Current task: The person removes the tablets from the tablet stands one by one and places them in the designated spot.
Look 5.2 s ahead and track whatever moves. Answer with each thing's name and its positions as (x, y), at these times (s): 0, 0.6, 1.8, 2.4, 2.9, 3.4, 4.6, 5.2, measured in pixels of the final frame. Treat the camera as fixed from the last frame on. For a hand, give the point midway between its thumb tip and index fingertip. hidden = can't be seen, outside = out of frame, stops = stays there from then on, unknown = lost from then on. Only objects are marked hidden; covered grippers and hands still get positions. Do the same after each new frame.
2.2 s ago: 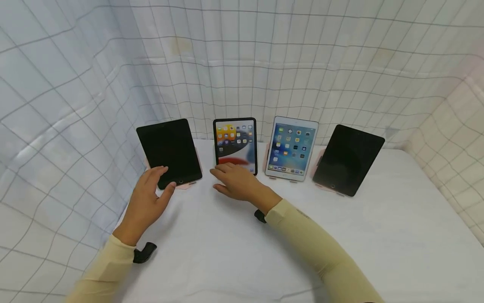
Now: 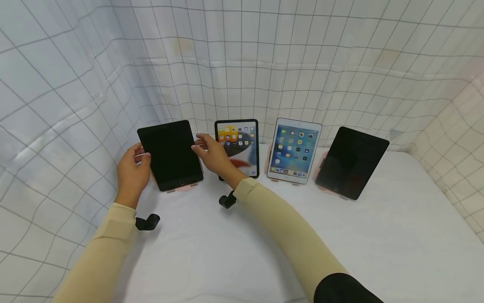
black tablet with dark screen: (171, 156) (171, 157) (170, 171) (170, 186) (170, 202) (169, 211) (163, 234) (163, 238)
left hand: (136, 147) (134, 150) (133, 157) (134, 166) (134, 180) (137, 188) (136, 209) (135, 213)
right hand: (187, 141) (186, 141) (187, 156) (189, 169) (188, 181) (189, 189) (186, 211) (184, 213)

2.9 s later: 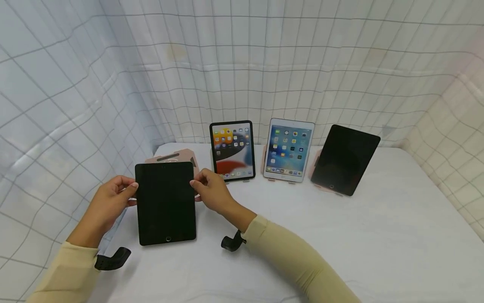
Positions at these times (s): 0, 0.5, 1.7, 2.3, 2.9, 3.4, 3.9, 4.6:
black tablet with dark screen: (166, 204) (166, 213) (161, 235) (161, 240) stops
left hand: (131, 183) (134, 191) (134, 212) (133, 216) stops
right hand: (185, 182) (186, 191) (183, 213) (181, 215) stops

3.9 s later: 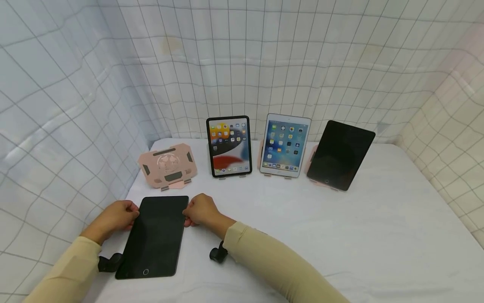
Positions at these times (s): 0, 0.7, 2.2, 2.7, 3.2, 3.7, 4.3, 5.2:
black tablet with dark screen: (155, 237) (156, 237) (166, 244) stops
left hand: (131, 213) (130, 213) (192, 151) (199, 141) (199, 135) stops
right hand: (178, 214) (178, 213) (240, 140) (243, 132) (242, 130) (242, 129) (243, 130) (245, 134)

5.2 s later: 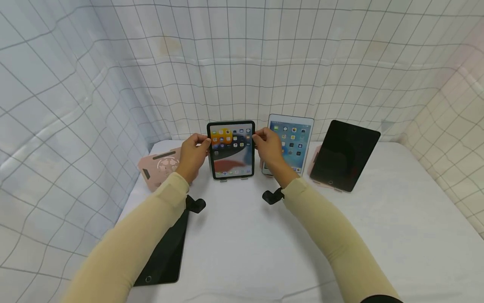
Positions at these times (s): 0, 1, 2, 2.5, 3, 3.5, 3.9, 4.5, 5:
black-framed tablet with colorful screen: (231, 150) (231, 167) (225, 192) (219, 204) (214, 214) (214, 223) (213, 228) (213, 233) (212, 234)
left hand: (202, 139) (199, 154) (191, 175) (186, 183) (183, 192) (184, 200) (183, 204) (183, 211) (181, 211)
right hand: (246, 135) (247, 149) (243, 170) (238, 183) (233, 192) (234, 199) (233, 203) (232, 208) (230, 209)

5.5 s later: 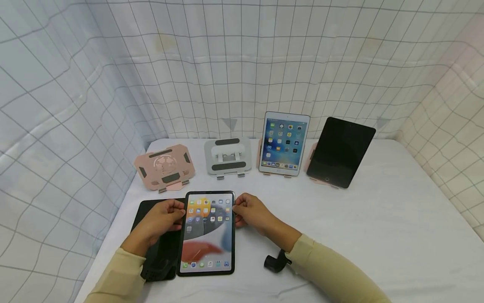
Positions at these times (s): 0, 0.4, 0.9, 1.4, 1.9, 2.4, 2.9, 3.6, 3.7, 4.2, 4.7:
black-framed tablet with colorful screen: (207, 232) (207, 234) (208, 235) (208, 236) (206, 241) (207, 242) (208, 243) (220, 235) stops
left hand: (177, 210) (177, 210) (177, 211) (178, 213) (177, 213) (178, 213) (178, 214) (180, 198) (185, 192) (216, 163) (239, 147)
right hand: (226, 207) (225, 207) (225, 208) (226, 210) (226, 211) (226, 211) (226, 211) (228, 203) (233, 198) (270, 167) (293, 150)

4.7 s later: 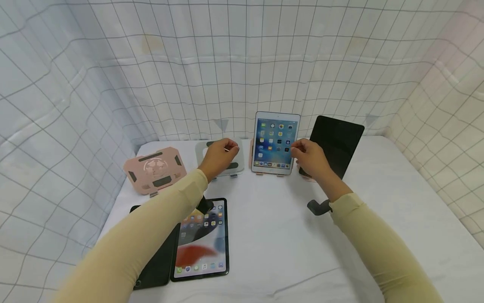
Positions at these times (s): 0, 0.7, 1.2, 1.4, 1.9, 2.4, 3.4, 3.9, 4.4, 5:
white tablet with blue screen: (275, 143) (275, 143) (275, 143) (276, 144) (276, 144) (274, 147) (267, 166) (262, 181) (258, 193) (255, 205)
left hand: (231, 148) (245, 129) (246, 125) (247, 126) (248, 127) (245, 130) (236, 148) (230, 161) (225, 172) (222, 183)
right hand: (284, 149) (293, 132) (291, 129) (291, 130) (292, 131) (290, 133) (285, 148) (279, 158) (274, 167) (270, 179)

